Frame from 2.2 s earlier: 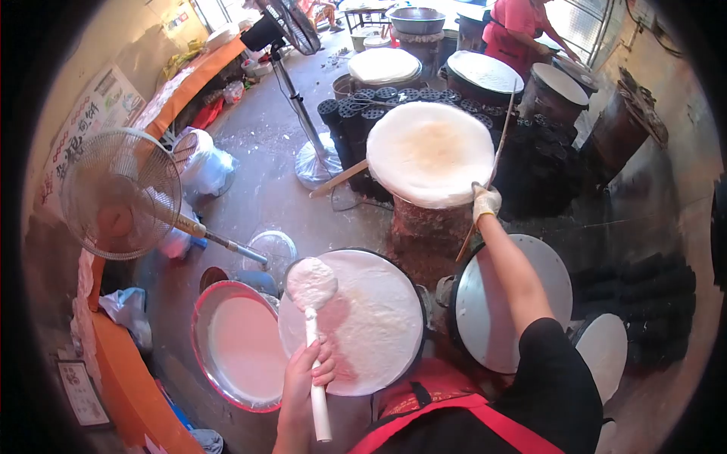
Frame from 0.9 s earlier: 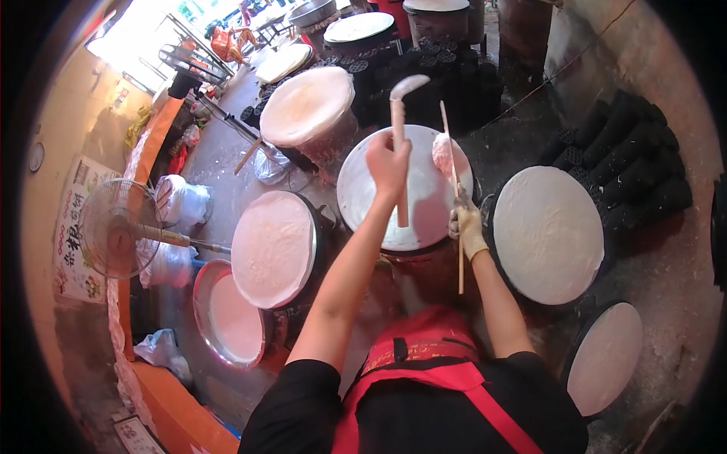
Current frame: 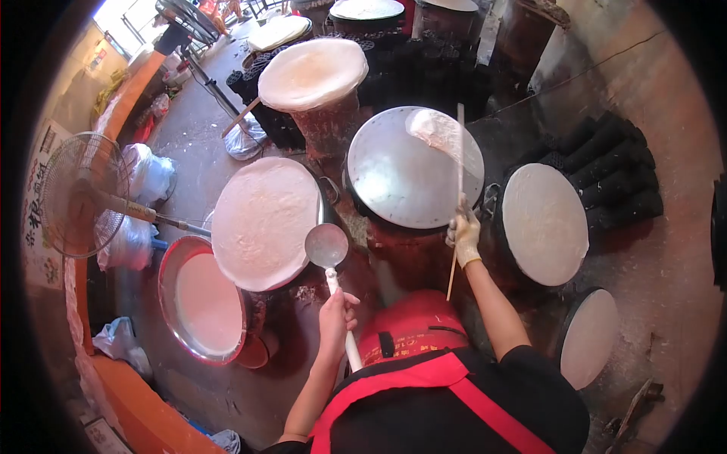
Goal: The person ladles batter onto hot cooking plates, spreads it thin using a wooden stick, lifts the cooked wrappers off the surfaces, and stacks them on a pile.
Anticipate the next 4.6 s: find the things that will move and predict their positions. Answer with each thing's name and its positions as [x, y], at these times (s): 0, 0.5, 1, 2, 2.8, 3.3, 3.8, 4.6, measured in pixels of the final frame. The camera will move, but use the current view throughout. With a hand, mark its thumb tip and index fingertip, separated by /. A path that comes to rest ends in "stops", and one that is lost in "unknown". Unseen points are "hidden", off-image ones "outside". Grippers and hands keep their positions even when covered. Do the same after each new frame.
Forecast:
metal ladle with white handle: [333, 280] [356, 298] [399, 313] [409, 309] [308, 318] [281, 350] [334, 328] [386, 284]
long flat wooden spreading stick: [461, 199] [481, 182] [474, 176] [470, 177] [420, 231] [398, 252] [451, 252] [465, 224]
left hand: [336, 286]/[352, 300] [366, 297]/[378, 302] [405, 310]/[415, 309] [419, 309]/[427, 310] [309, 326]/[328, 332] [291, 357]/[303, 361] [348, 336]/[360, 340] [391, 294]/[393, 278]
right hand: [458, 204]/[461, 194] [478, 186]/[473, 179] [482, 182]/[473, 173] [489, 173]/[477, 171] [409, 257]/[410, 239] [400, 258]/[403, 247] [457, 266]/[456, 251] [463, 219]/[460, 209]

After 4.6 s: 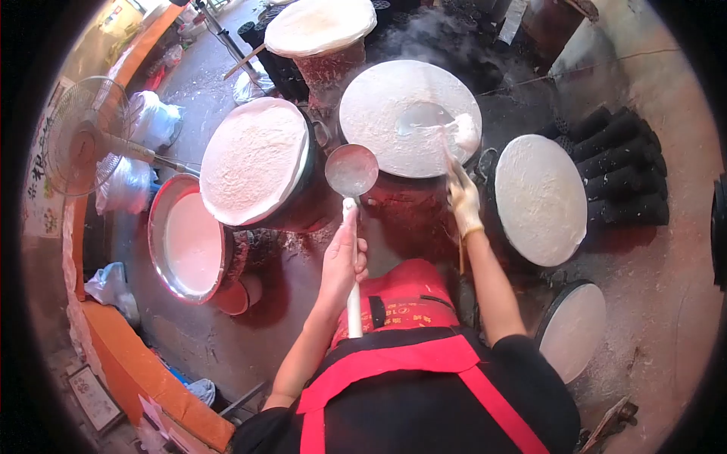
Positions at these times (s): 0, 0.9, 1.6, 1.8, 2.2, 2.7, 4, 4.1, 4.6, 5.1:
metal ladle with white handle: [350, 216] [321, 226] [365, 160] [383, 163] [367, 184] [311, 293] [275, 324] [274, 329] [279, 341] [269, 337]
long flat wooden spreading stick: [453, 176] [438, 175] [468, 200] [422, 206] [429, 213] [301, 319] [281, 339] [280, 343] [285, 353] [276, 349]
left hand: [352, 226]/[360, 212] [329, 238]/[332, 239] [374, 166]/[371, 168] [395, 170]/[394, 169] [372, 185]/[378, 190] [321, 295]/[324, 299] [279, 325]/[282, 322] [277, 329]/[280, 326] [280, 339]/[281, 336] [271, 334]/[274, 332]
right hand: [451, 170]/[450, 160] [434, 181]/[440, 170] [465, 224]/[469, 213] [430, 221]/[429, 208] [438, 229]/[437, 215] [352, 250]/[345, 247] [324, 216]/[320, 213] [298, 226]/[290, 225] [290, 220]/[294, 215] [297, 222]/[297, 221]

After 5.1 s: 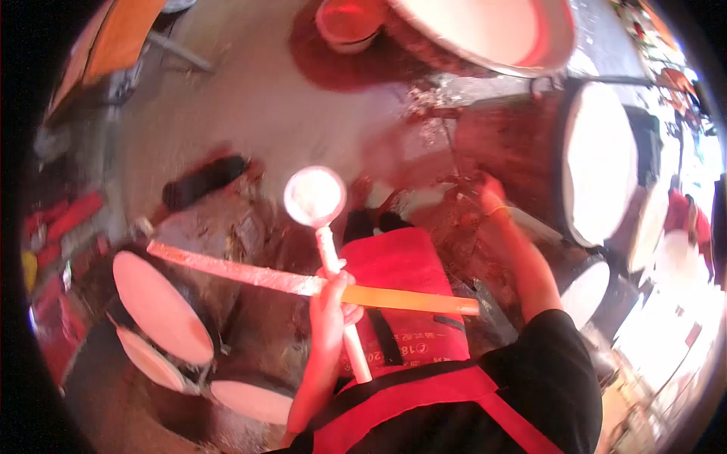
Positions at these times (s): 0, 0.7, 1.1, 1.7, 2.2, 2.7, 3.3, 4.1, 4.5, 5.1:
metal ladle with white handle: [328, 252] [350, 298] [372, 331] [469, 375] [446, 347] outside outside hidden hidden [636, 307]
long flat wooden spreading stick: [314, 286] [343, 321] [357, 341] [452, 381] [422, 361] [532, 111] [513, 21] hidden hidden [565, 333]
thin round cooked wrapper: [601, 162] [565, 233] [628, 331] [622, 288] [654, 258] stops
left hand: [341, 270]/[342, 260] [359, 309]/[358, 304] [378, 338]/[373, 331] [467, 380]/[472, 368] [453, 351]/[449, 340] outside outside unknown
right hand: [478, 181]/[477, 174] [546, 308]/[553, 308] outside/[616, 447] [602, 345]/[601, 343] [522, 411]/[549, 390] [514, 203]/[538, 168] [475, 108]/[528, 67] unknown

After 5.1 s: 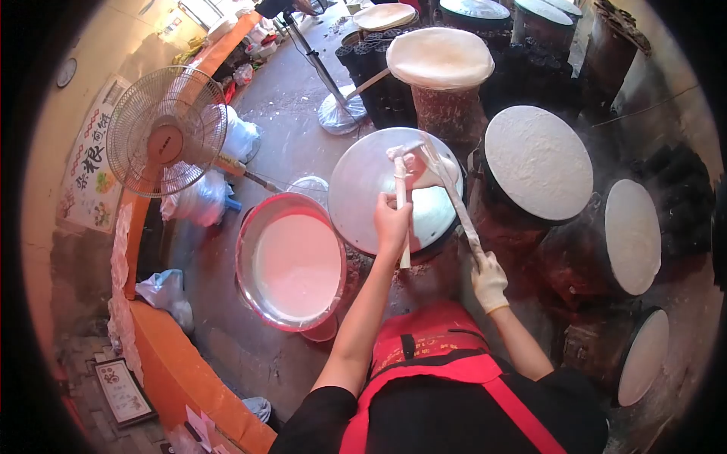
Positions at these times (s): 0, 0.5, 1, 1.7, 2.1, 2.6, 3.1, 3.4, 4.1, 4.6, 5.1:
metal ladle with white handle: [401, 187] [316, 163] [275, 301] [290, 321] [313, 329] [329, 339] [270, 290] [273, 286] [247, 323] [180, 296] [246, 322]
long flat wooden spreading stick: [463, 216] [437, 214] [381, 205] [401, 228] [394, 221] [399, 202] [412, 216] [417, 231] [312, 238] [368, 286] [384, 278]
left hand: [408, 200]/[400, 195] [328, 167]/[328, 177] [290, 302]/[292, 308] [305, 322]/[308, 325] [326, 325]/[328, 325] [344, 335]/[346, 334] [273, 284]/[274, 292] [274, 279]/[274, 284] [249, 320]/[248, 325] [175, 296]/[182, 293] [246, 322]/[254, 323]
right hand: [474, 258]/[475, 238] [439, 221]/[443, 208] [381, 204]/[385, 192] [412, 235]/[410, 219] [402, 223]/[399, 214] [418, 206]/[411, 200] [453, 221]/[443, 218] [445, 243]/[439, 234] [307, 240]/[308, 236] [365, 283]/[368, 274] [382, 282]/[391, 268]

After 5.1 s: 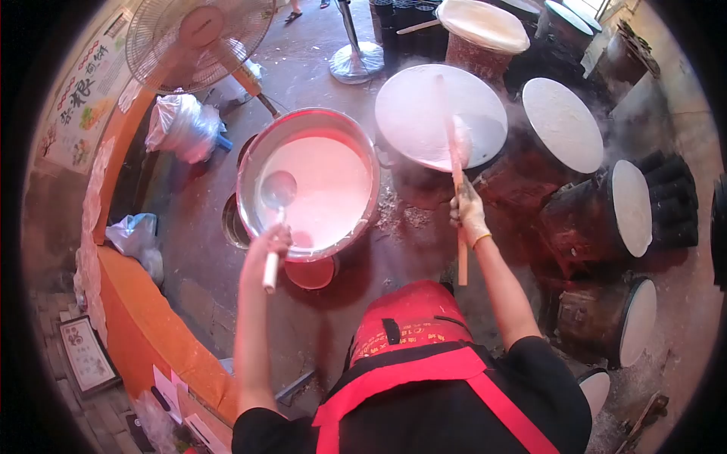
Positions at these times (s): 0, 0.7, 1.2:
metal ladle with white handle: [277, 221] [410, 221] [448, 193]
long flat wooden spreading stick: [458, 179] [469, 183] [500, 155]
left hand: [277, 221]/[287, 225] [416, 229]/[422, 227] [451, 199]/[458, 202]
right hand: [460, 181]/[462, 172] [488, 195]/[478, 191] [510, 163]/[503, 153]

